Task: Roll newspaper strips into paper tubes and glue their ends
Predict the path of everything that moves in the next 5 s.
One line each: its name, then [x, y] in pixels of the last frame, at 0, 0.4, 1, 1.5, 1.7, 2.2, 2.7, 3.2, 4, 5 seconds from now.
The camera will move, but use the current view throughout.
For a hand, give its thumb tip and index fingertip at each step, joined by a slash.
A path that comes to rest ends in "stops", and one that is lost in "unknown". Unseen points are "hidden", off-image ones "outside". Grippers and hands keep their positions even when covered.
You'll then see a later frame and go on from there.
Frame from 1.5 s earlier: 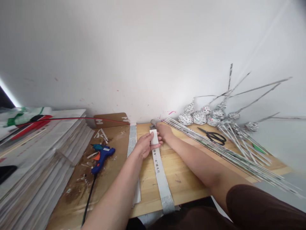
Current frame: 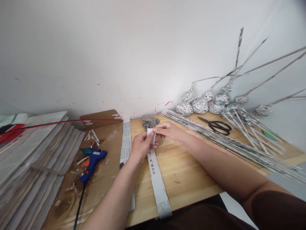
right hand: [153, 130]/[153, 136] [155, 129]/[152, 134] [154, 129]/[155, 134] [153, 129]/[155, 132] [154, 127]/[155, 132] [154, 130]/[154, 135] [154, 129]/[153, 131] [155, 127]/[152, 127] [154, 130]/[154, 132] [151, 133]/[157, 134]

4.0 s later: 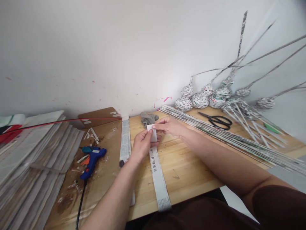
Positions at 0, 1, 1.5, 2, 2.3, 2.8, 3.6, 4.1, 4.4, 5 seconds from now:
left hand: [154, 129]/[158, 130] [158, 132]/[158, 133] [160, 134]/[160, 133] [164, 136]/[163, 136] [162, 134]/[163, 136] [163, 135]/[164, 135] [165, 136]/[166, 136] [164, 135]/[166, 135] [166, 136]/[167, 139] [167, 138]/[169, 140]
right hand: [152, 127]/[153, 129] [149, 129]/[155, 130] [150, 129]/[154, 132] [150, 130]/[158, 129] [151, 130]/[156, 131] [151, 130]/[155, 132] [151, 130]/[158, 131] [152, 132]/[156, 132] [152, 130]/[158, 130] [152, 129]/[159, 129]

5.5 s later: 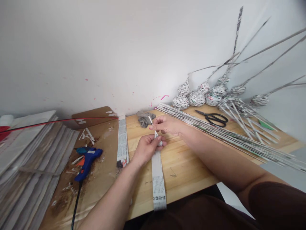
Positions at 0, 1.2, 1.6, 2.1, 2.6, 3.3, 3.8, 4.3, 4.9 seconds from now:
newspaper strip with printed characters: [156, 163] [155, 161] [155, 159] [155, 158] [151, 154] [151, 153] [151, 153] [155, 159] [155, 158]
left hand: [164, 136]/[166, 139] [164, 137]/[167, 140] [164, 136]/[167, 140] [164, 136]/[166, 140] [149, 127]/[152, 128] [142, 125]/[145, 124] [144, 125]/[147, 125] [160, 135]/[163, 137] [162, 137]/[164, 139]
right hand: [149, 127]/[155, 129] [150, 125]/[152, 127] [151, 124]/[155, 127] [150, 126]/[151, 129] [150, 126]/[149, 126] [146, 129]/[148, 131] [152, 130]/[154, 132] [149, 127]/[146, 132] [149, 127]/[148, 130]

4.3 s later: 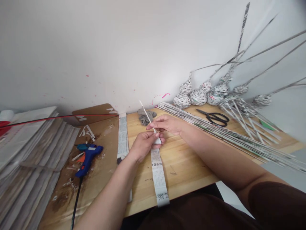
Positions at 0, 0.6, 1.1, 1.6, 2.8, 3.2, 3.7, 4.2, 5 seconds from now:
left hand: [161, 133]/[164, 135] [163, 135]/[165, 137] [164, 136]/[165, 138] [164, 136]/[165, 138] [163, 134]/[165, 138] [166, 138]/[167, 141] [165, 137]/[167, 140] [166, 138]/[167, 140] [167, 138]/[167, 143]

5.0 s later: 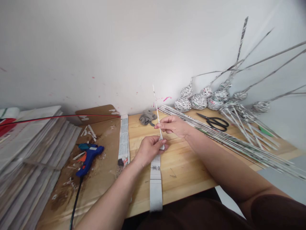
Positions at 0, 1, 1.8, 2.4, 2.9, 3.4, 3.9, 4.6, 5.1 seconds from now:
newspaper strip with printed characters: [156, 157] [161, 150] [163, 148] [161, 150] [160, 154] [156, 155] [158, 156] stops
left hand: [168, 140]/[168, 146] [153, 126]/[155, 132] [150, 113]/[145, 118] [141, 112]/[140, 110] [166, 136]/[164, 130] [165, 141]/[160, 138] [166, 142]/[165, 136] [168, 141]/[165, 143] [167, 140]/[166, 143]
right hand: [157, 126]/[156, 128] [159, 127]/[160, 129] [161, 127]/[160, 128] [161, 126]/[160, 127] [159, 129]/[158, 131] [156, 131]/[155, 133] [157, 134]/[157, 136] [158, 131]/[157, 136] [159, 131]/[157, 136]

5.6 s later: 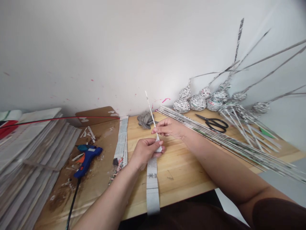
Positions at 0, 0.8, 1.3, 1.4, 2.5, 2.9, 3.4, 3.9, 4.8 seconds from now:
newspaper strip with printed characters: [153, 158] [152, 161] [151, 160] [152, 160] [153, 161] [154, 160] [154, 160] [160, 153] [159, 150]
right hand: [154, 130]/[153, 133] [152, 128]/[155, 133] [151, 126]/[157, 134] [152, 123]/[154, 132] [153, 125]/[155, 129] [153, 128]/[155, 131] [154, 128]/[154, 131] [153, 129]/[156, 132] [153, 132]/[152, 135]

